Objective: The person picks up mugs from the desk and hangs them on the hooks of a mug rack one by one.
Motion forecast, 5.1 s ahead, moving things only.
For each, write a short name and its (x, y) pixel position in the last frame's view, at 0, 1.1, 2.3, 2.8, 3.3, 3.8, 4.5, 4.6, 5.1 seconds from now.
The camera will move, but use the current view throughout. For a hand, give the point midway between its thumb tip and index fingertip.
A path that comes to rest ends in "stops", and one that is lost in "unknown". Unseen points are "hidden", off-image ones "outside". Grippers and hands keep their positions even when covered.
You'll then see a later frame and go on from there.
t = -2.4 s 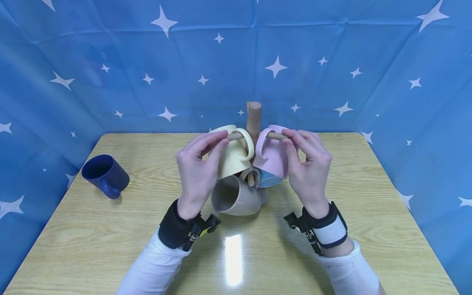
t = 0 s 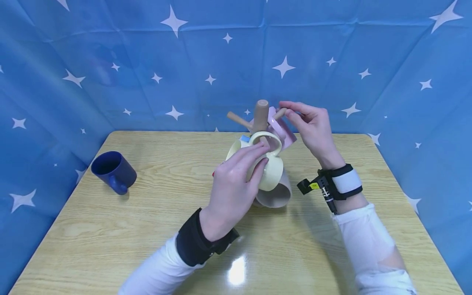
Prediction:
wooden mug rack with hanging mugs: (257, 147) (259, 147) (259, 147) (254, 146) (249, 144) (248, 144) (254, 145) stops
left hand: (267, 154) (228, 113) (235, 116) (229, 121) (225, 128) (226, 135) (242, 144) stops
right hand: (281, 108) (267, 144) (261, 146) (265, 142) (269, 136) (272, 129) (281, 120) stops

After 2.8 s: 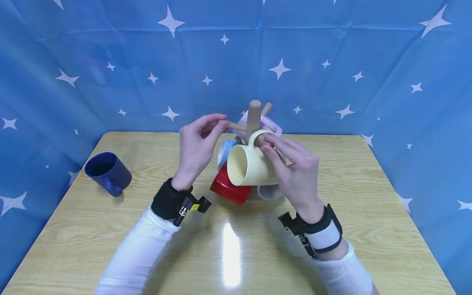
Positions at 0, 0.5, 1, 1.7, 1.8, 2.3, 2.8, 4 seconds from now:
left hand: (226, 122) (222, 128) (223, 136) (239, 145) (239, 144) (242, 146) (256, 147) (217, 147)
right hand: (262, 143) (266, 136) (269, 130) (278, 120) (278, 120) (277, 117) (278, 112) (301, 117)

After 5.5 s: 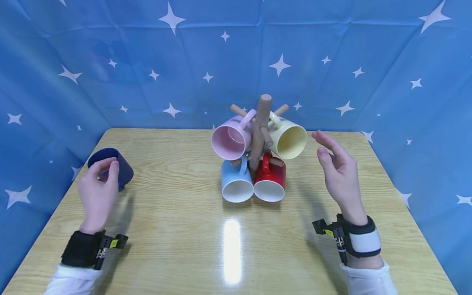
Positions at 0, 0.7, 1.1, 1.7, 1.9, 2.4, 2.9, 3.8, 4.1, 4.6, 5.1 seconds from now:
dark blue mug: (112, 167) (112, 167) (110, 167) (111, 168) (113, 167) (120, 168) (138, 158) (192, 151) (212, 158) (237, 167) (263, 176)
left hand: (118, 161) (106, 173) (113, 180) (115, 179) (109, 176) (103, 176) (115, 166) (159, 158) (180, 161) (203, 168) (225, 174)
right hand: (316, 139) (317, 139) (313, 141) (312, 142) (312, 143) (311, 145) (304, 146) (297, 146) (293, 149) (288, 152) (283, 164)

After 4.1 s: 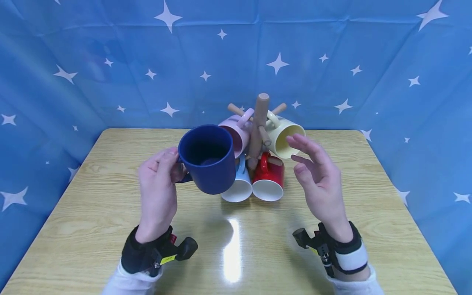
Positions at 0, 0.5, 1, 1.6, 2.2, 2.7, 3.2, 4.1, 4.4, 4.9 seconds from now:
dark blue mug: (208, 158) (233, 168) (259, 176) (278, 180) (277, 181) (280, 181) (286, 177) (292, 169) (293, 166) (291, 164)
left hand: (176, 161) (200, 168) (223, 174) (241, 177) (244, 176) (247, 167) (236, 132) (261, 100) stops
right hand: (292, 148) (286, 152) (281, 163) (273, 172) (269, 173) (273, 169) (284, 161) (295, 154) (296, 152) (296, 150)

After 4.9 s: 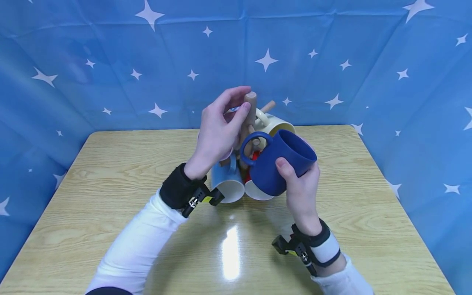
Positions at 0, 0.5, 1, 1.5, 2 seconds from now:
dark blue mug: (281, 162) (275, 160) (269, 161) (263, 159) (259, 160)
right hand: (286, 147) (280, 147) (277, 147) (272, 148) (268, 150)

